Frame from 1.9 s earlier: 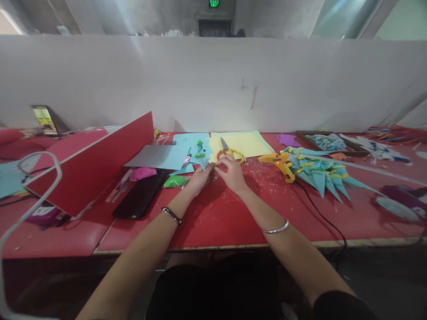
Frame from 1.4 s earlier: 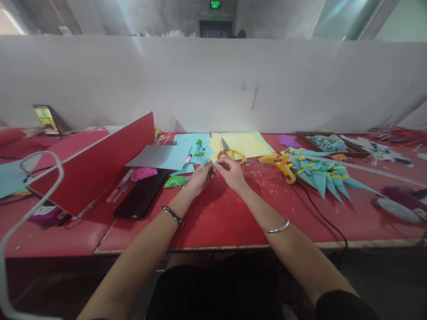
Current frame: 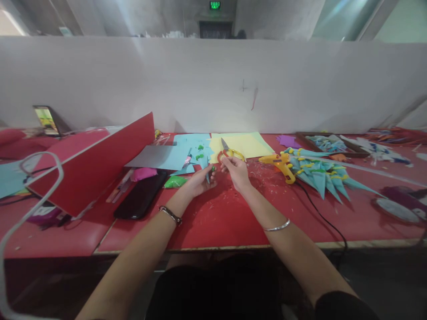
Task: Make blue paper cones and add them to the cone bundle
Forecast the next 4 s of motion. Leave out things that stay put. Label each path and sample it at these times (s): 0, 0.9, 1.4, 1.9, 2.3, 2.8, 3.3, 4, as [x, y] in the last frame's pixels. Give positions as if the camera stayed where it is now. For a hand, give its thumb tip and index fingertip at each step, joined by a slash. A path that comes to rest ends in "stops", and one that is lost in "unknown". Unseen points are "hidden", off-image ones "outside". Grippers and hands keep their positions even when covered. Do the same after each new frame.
blue paper cone with green trim: [204, 162] [204, 163] [204, 163] [204, 163] [204, 163] [212, 166] stops
left hand: [214, 164]/[214, 170] [215, 164]/[215, 170] [215, 164]/[215, 171] [215, 165]/[215, 171] [215, 166]/[215, 172] [220, 169]/[219, 177] [223, 171]/[220, 179] [224, 171]/[219, 179]

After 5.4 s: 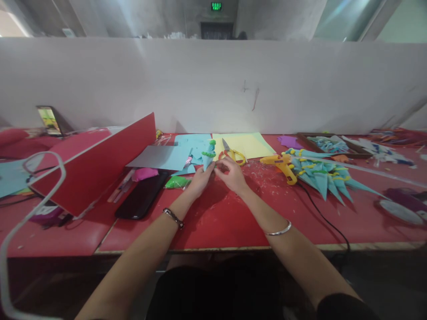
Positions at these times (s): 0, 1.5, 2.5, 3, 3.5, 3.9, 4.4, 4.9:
blue paper cone with green trim: [207, 158] [207, 158] [214, 163] [214, 162] [214, 162] [214, 162] [214, 165] [212, 165]
left hand: [216, 162]/[214, 169] [214, 160]/[214, 170] [220, 167]/[215, 179] [222, 166]/[213, 179] [221, 168]/[212, 180] [221, 169]/[212, 180] [225, 172]/[217, 179] [222, 173]/[212, 178]
right hand: [216, 169]/[214, 168] [223, 158]/[224, 163] [226, 156]/[223, 156] [224, 157]/[221, 154] [225, 156]/[219, 152] [223, 157]/[219, 155] [221, 160]/[221, 160] [220, 160]/[219, 162]

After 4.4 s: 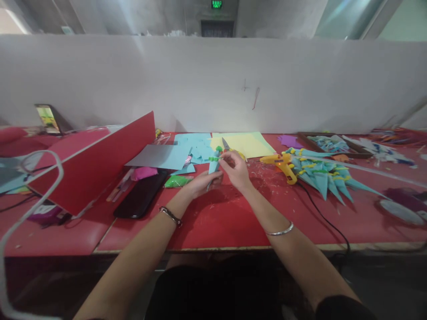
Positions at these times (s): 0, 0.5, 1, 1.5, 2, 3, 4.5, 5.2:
blue paper cone with green trim: [213, 164] [212, 165] [210, 162] [204, 158] [199, 156] [214, 165] [219, 174] [221, 174]
left hand: [224, 171]/[216, 178] [222, 173]/[212, 177] [219, 165]/[218, 173] [216, 160]/[214, 170] [210, 157]/[208, 165] [223, 173]/[215, 181] [224, 178]/[216, 182] [225, 180]/[218, 186]
right hand: [220, 160]/[220, 160] [219, 160]/[218, 161] [222, 156]/[220, 156] [214, 165]/[213, 164] [221, 158]/[220, 160] [226, 154]/[223, 160] [215, 162]/[214, 163] [223, 157]/[220, 160]

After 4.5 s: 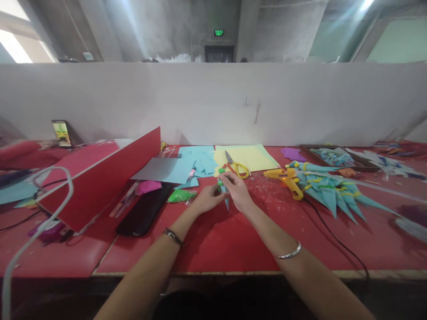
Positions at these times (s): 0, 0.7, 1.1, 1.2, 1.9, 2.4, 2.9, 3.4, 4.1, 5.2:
left hand: [229, 193]/[221, 197] [230, 195]/[223, 202] [232, 197]/[227, 204] [231, 198]/[224, 205] [227, 197]/[221, 202] [228, 202]/[221, 206] [228, 201]/[222, 207] [228, 200]/[221, 206] [228, 202]/[220, 207] [221, 194]/[221, 199]
right hand: [221, 177]/[219, 178] [228, 172]/[226, 175] [222, 176]/[221, 178] [218, 181]/[217, 182] [234, 180]/[230, 179] [234, 180]/[231, 179] [229, 187]/[224, 185] [225, 191]/[220, 189] [225, 190]/[223, 190] [229, 186]/[231, 176]

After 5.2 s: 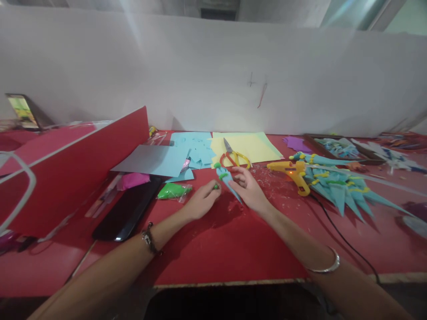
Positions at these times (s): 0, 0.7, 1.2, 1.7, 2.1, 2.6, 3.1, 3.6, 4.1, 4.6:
blue paper cone with green trim: [228, 180] [225, 194] [220, 187] [223, 191] [222, 189] [223, 190] [226, 183] stops
left hand: [220, 190]/[219, 196] [225, 188]/[219, 202] [225, 188]/[216, 202] [229, 200]/[227, 214] [232, 212]/[227, 216] [214, 176]/[210, 185] [214, 176]/[216, 177] [216, 181]/[215, 177] [218, 183]/[219, 183] [217, 180]/[216, 183]
right hand: [229, 182]/[231, 169] [225, 191]/[219, 183] [224, 191]/[221, 192] [238, 175]/[231, 169] [224, 190]/[221, 179] [222, 197]/[221, 183] [227, 189]/[225, 185] [226, 191]/[223, 183] stops

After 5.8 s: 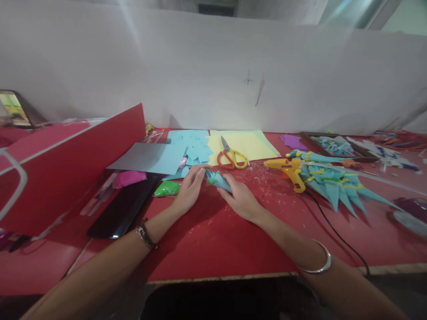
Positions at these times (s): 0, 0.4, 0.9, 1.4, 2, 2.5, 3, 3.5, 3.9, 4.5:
blue paper cone with green trim: [219, 180] [217, 179] [205, 172] [207, 179] [215, 185] [218, 188] [220, 192] stops
left hand: [205, 169]/[212, 169] [212, 176]/[209, 162] [197, 162]/[198, 162] [202, 165]/[208, 165] [210, 170]/[213, 168] [212, 175]/[213, 170] [217, 182]/[220, 174] [218, 181]/[220, 174] [218, 182]/[220, 173] [221, 185]/[221, 172]
right hand: [219, 188]/[218, 180] [219, 189]/[217, 181] [226, 179]/[220, 176] [227, 184]/[223, 186] [228, 178]/[226, 180] [230, 175]/[227, 176] [224, 181]/[220, 179] [222, 183]/[217, 180] [222, 184]/[219, 184] [221, 183]/[221, 180]

